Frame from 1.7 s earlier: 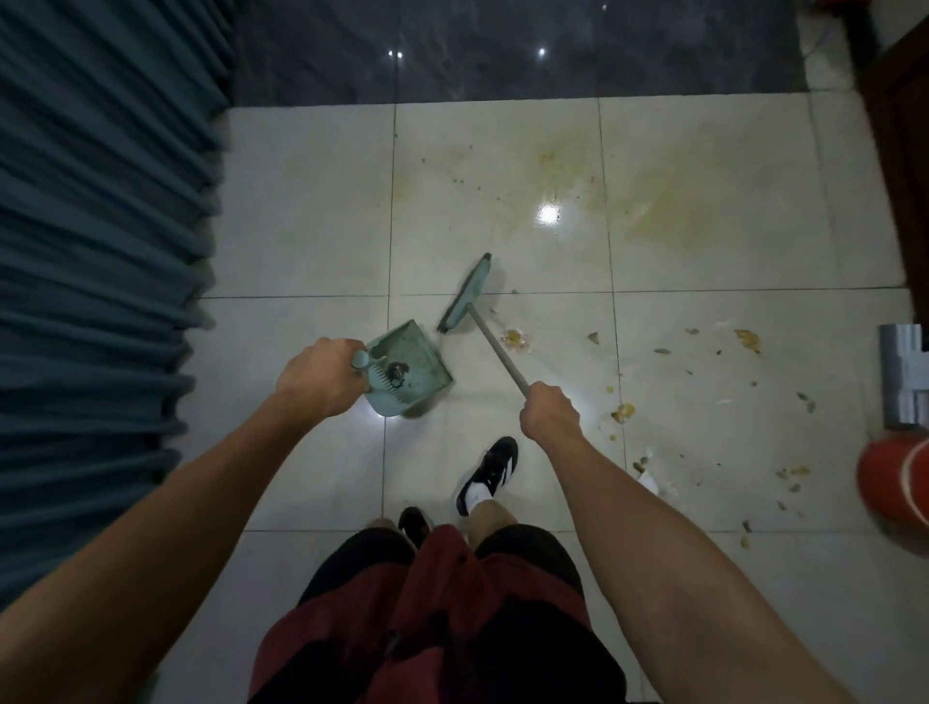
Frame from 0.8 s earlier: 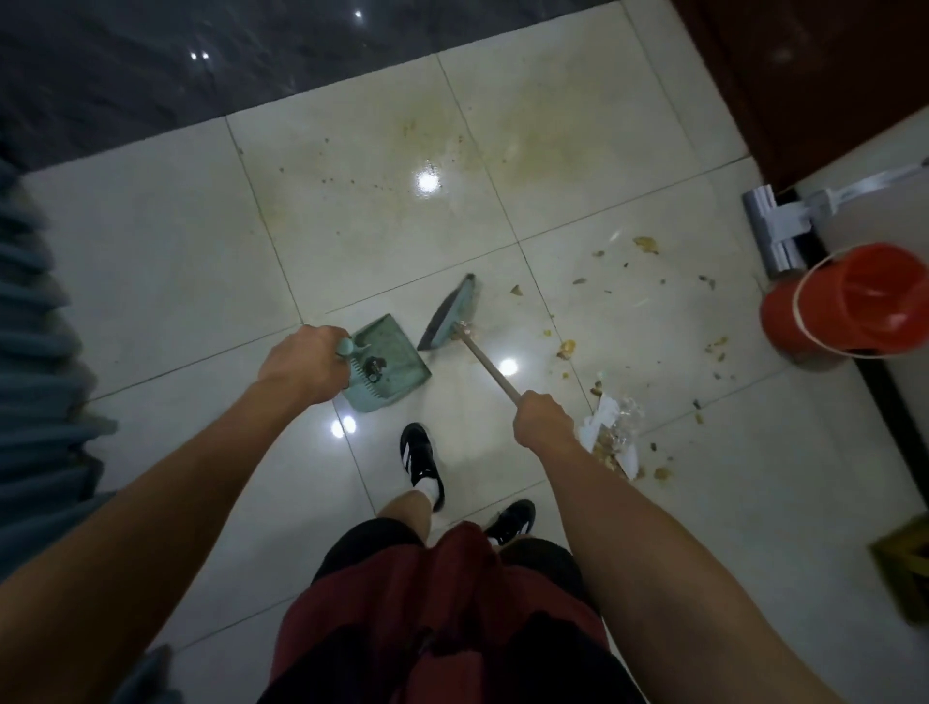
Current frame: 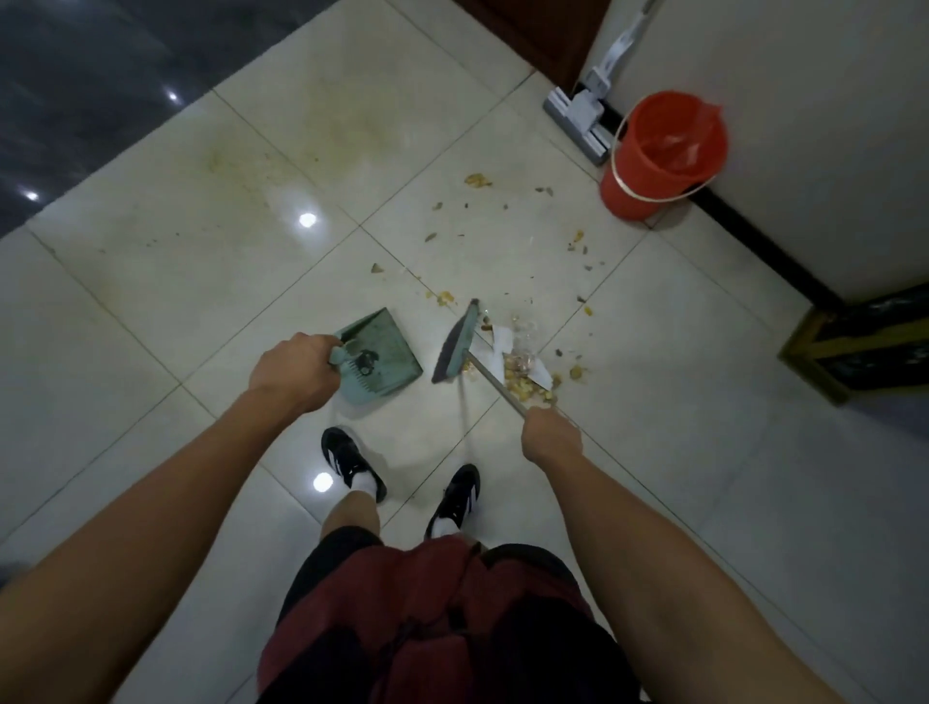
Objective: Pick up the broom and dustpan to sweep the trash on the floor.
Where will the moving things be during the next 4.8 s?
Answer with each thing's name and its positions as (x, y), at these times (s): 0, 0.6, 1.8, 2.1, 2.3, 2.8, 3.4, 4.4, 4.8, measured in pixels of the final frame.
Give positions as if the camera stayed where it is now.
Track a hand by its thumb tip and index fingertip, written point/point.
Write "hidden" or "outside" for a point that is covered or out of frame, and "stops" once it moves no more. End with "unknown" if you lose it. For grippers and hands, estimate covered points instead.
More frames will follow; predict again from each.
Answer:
green broom with metal handle: (466, 353) (473, 301) (324, 190) (357, 209) (380, 230) (489, 294) (534, 268) (376, 96) (396, 104)
green long-handled dustpan: (374, 359) (392, 346) (250, 217) (270, 215) (291, 225) (393, 286) (455, 286) (312, 92) (324, 86)
left hand: (327, 364)/(337, 356) (343, 346)/(353, 341) (199, 232)/(206, 234) (224, 224)/(230, 226) (244, 231)/(253, 231) (352, 276)/(360, 275) (400, 263)/(409, 267) (270, 86)/(275, 87) (283, 71)/(282, 79)
right hand: (539, 429)/(535, 423) (532, 407)/(531, 401) (397, 252)/(396, 252) (426, 272)/(427, 272) (440, 298)/(442, 303) (530, 379)/(530, 376) (562, 373)/(559, 369) (438, 181)/(441, 182) (449, 174)/(450, 180)

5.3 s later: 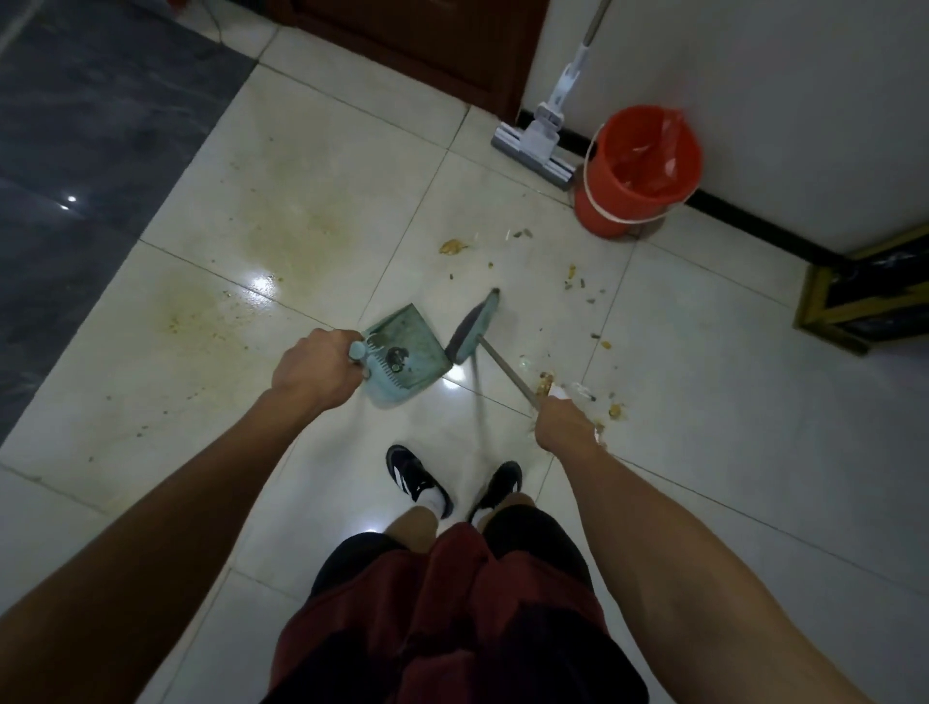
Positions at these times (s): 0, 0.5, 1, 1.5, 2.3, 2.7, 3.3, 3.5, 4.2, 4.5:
green broom with metal handle: (479, 337) (593, 417) (623, 406) (497, 299) (433, 167) (457, 177) (515, 258) (551, 297) (631, 352) (611, 269)
green long-handled dustpan: (401, 356) (519, 430) (555, 451) (415, 359) (379, 195) (405, 184) (442, 228) (480, 258) (577, 351) (546, 284)
left hand: (359, 364)/(362, 362) (477, 418)/(483, 417) (498, 433)/(506, 433) (369, 351)/(380, 349) (319, 186)/(320, 194) (357, 169)/(363, 175) (404, 202)/(408, 208) (442, 234)/(450, 237) (541, 306)/(546, 310) (505, 254)/(513, 258)
right hand: (552, 418)/(550, 411) (643, 505)/(632, 484) (663, 512)/(655, 496) (567, 399)/(564, 391) (496, 254)/(497, 251) (522, 254)/(518, 255) (557, 357)/(559, 351) (581, 401)/(584, 392) (635, 452)/(642, 447) (629, 397)/(631, 392)

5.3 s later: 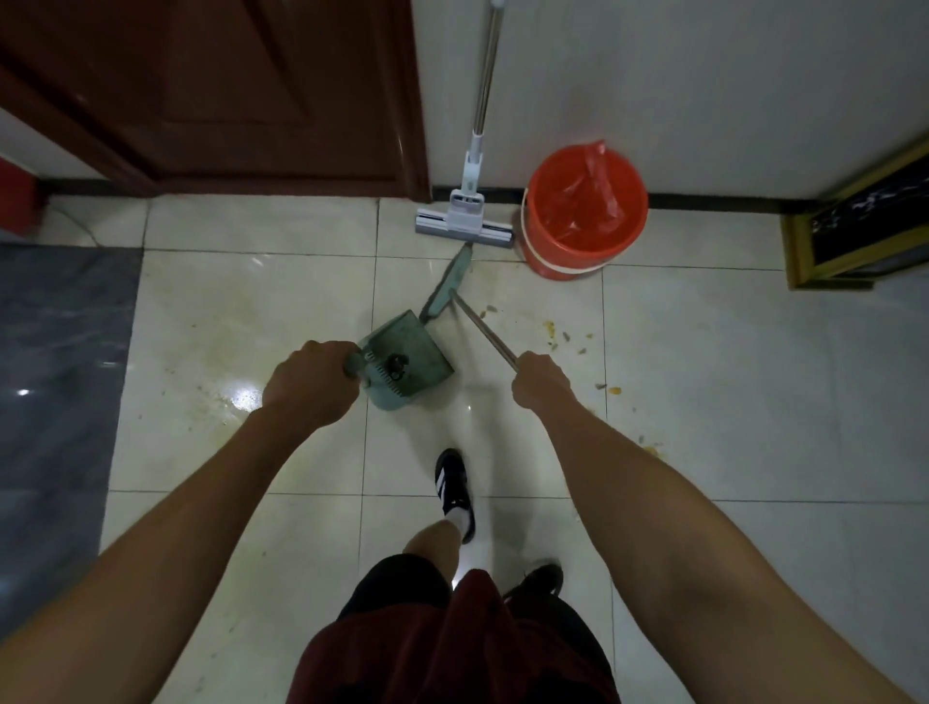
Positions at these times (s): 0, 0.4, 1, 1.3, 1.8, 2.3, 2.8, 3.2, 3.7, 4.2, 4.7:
green broom with metal handle: (453, 293) (493, 298) (606, 413) (675, 509) (728, 563) (738, 393) (714, 361) (723, 472) (711, 574) (560, 529) (499, 615)
green long-handled dustpan: (402, 361) (428, 348) (521, 429) (584, 499) (676, 569) (667, 402) (656, 340) (669, 429) (635, 561) (481, 587) (392, 690)
left hand: (350, 372)/(359, 371) (374, 356)/(383, 355) (466, 424)/(474, 428) (542, 484)/(548, 477) (643, 528)/(645, 524) (624, 375)/(631, 376) (612, 328)/(622, 330) (621, 403)/(626, 405) (577, 542)/(586, 534) (423, 596)/(431, 586) (334, 687)/(348, 677)
right hand: (527, 382)/(524, 372) (549, 397)/(548, 386) (634, 536)/(637, 524) (691, 635)/(691, 626) (724, 692)/(719, 681) (717, 512)/(711, 513) (704, 470)/(697, 472) (688, 583)/(682, 582) (687, 694)/(689, 684) (603, 673)/(603, 652) outside

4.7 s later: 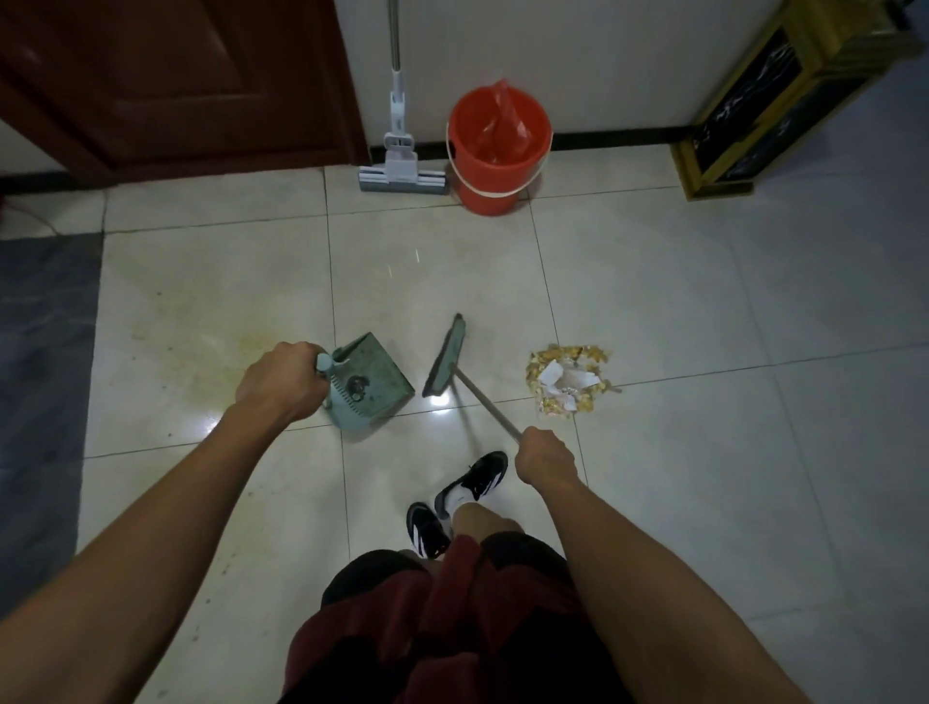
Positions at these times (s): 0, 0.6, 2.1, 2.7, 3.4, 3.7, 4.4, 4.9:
green broom with metal handle: (454, 369) (578, 369) (692, 355) (605, 359) (563, 360) (570, 345) (534, 281) (522, 306)
green long-handled dustpan: (364, 386) (490, 397) (570, 353) (558, 347) (539, 365) (527, 369) (481, 364) (475, 353)
pile of paper scraps and peels: (568, 379) (568, 379) (568, 379) (528, 381) (491, 379) (491, 386) (459, 389) (457, 389)
left hand: (315, 376)/(326, 376) (440, 385)/(446, 388) (533, 337)/(538, 338) (520, 336)/(529, 337) (509, 353)/(514, 355) (491, 354)/(495, 354) (436, 353)/(439, 355) (439, 346)/(443, 347)
right hand: (531, 457)/(531, 446) (635, 464)/(628, 454) (695, 444)/(692, 452) (613, 465)/(604, 469) (595, 472)/(593, 479) (619, 464)/(620, 474) (557, 376)/(555, 376) (545, 388)/(541, 393)

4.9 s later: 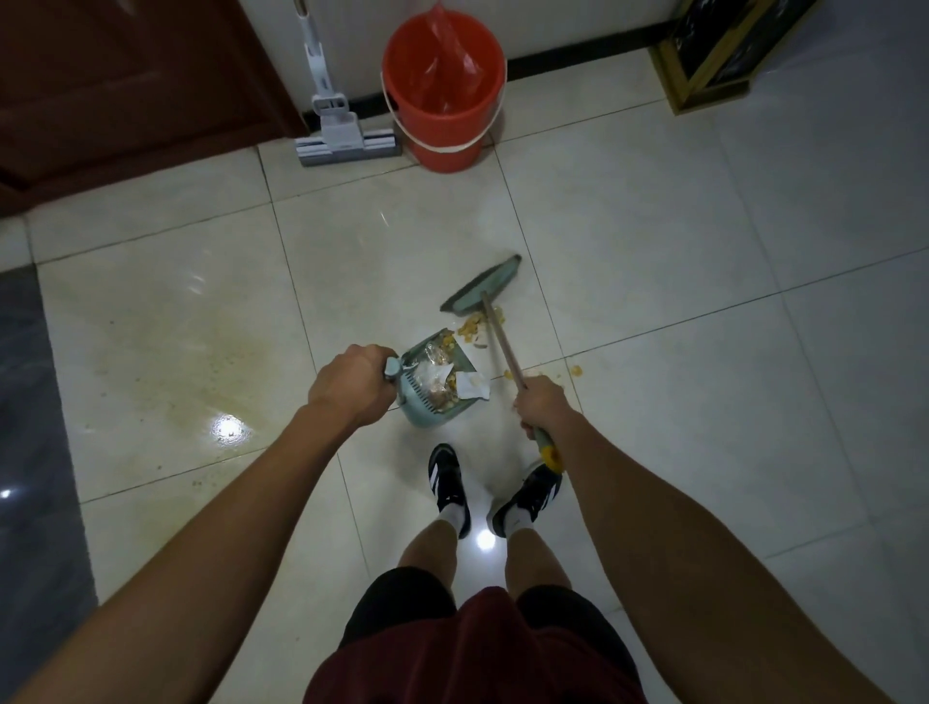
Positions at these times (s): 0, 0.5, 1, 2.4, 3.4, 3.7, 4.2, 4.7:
green broom with metal handle: (486, 300) (524, 363) (604, 425) (496, 454) (522, 371) (535, 316) (579, 220) (555, 130)
green long-handled dustpan: (433, 379) (455, 400) (506, 446) (474, 485) (423, 438) (421, 381) (459, 226) outside
pile of paper scraps and peels: (444, 375) (461, 392) (493, 415) (476, 461) (440, 399) (439, 347) (455, 209) (433, 28)
left hand: (388, 379)/(394, 378) (413, 395)/(420, 393) (470, 441)/(475, 429) (428, 480)/(435, 479) (347, 435)/(354, 445) (340, 380)/(349, 389) (332, 227)/(339, 230) outside
right hand: (524, 394)/(522, 397) (571, 476)/(570, 475) (658, 548)/(646, 548) (550, 593)/(553, 575) (580, 536)/(572, 533) (587, 475)/(579, 476) (620, 340)/(611, 344) (605, 252)/(593, 255)

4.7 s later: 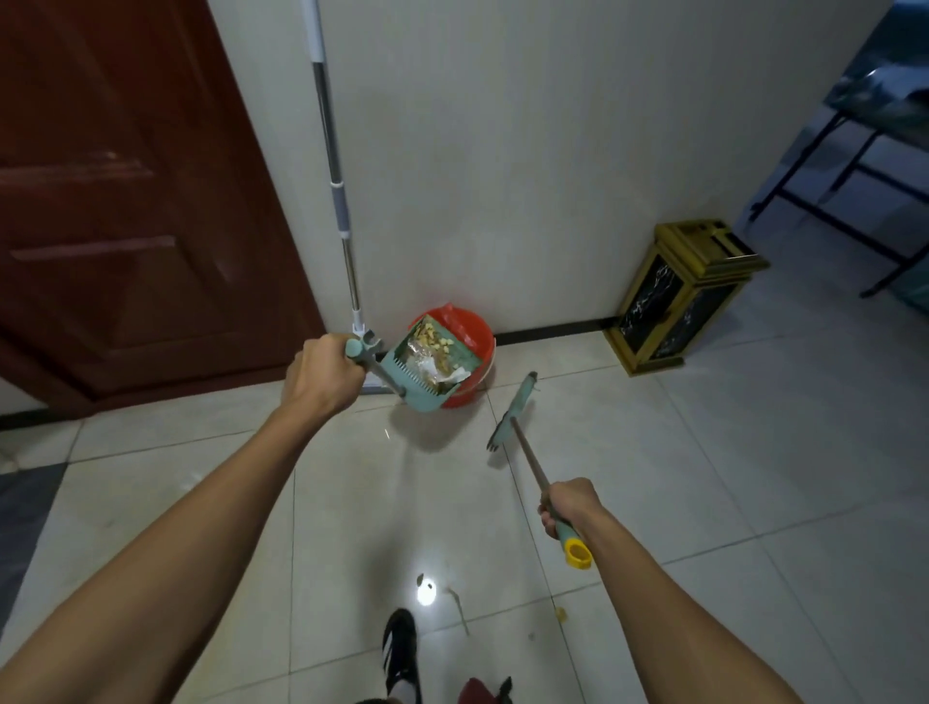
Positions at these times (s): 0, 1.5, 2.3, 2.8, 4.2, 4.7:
green broom with metal handle: (512, 420) (489, 329) (482, 316) (483, 311) (509, 384) (464, 510)
green long-handled dustpan: (430, 364) (421, 278) (437, 298) (431, 282) (426, 330) (385, 511)
pile of paper scraps and peels: (437, 357) (429, 290) (439, 310) (436, 303) hidden hidden
left hand: (360, 364)/(365, 363) (416, 326)/(422, 327) (425, 346)/(429, 343) (432, 356)/(437, 345) (387, 376)/(403, 348) (329, 566)/(338, 551)
right hand: (552, 508)/(544, 509) (507, 420)/(507, 415) (507, 403)/(504, 402) (509, 404)/(507, 401) (539, 486)/(533, 484) (507, 612)/(505, 608)

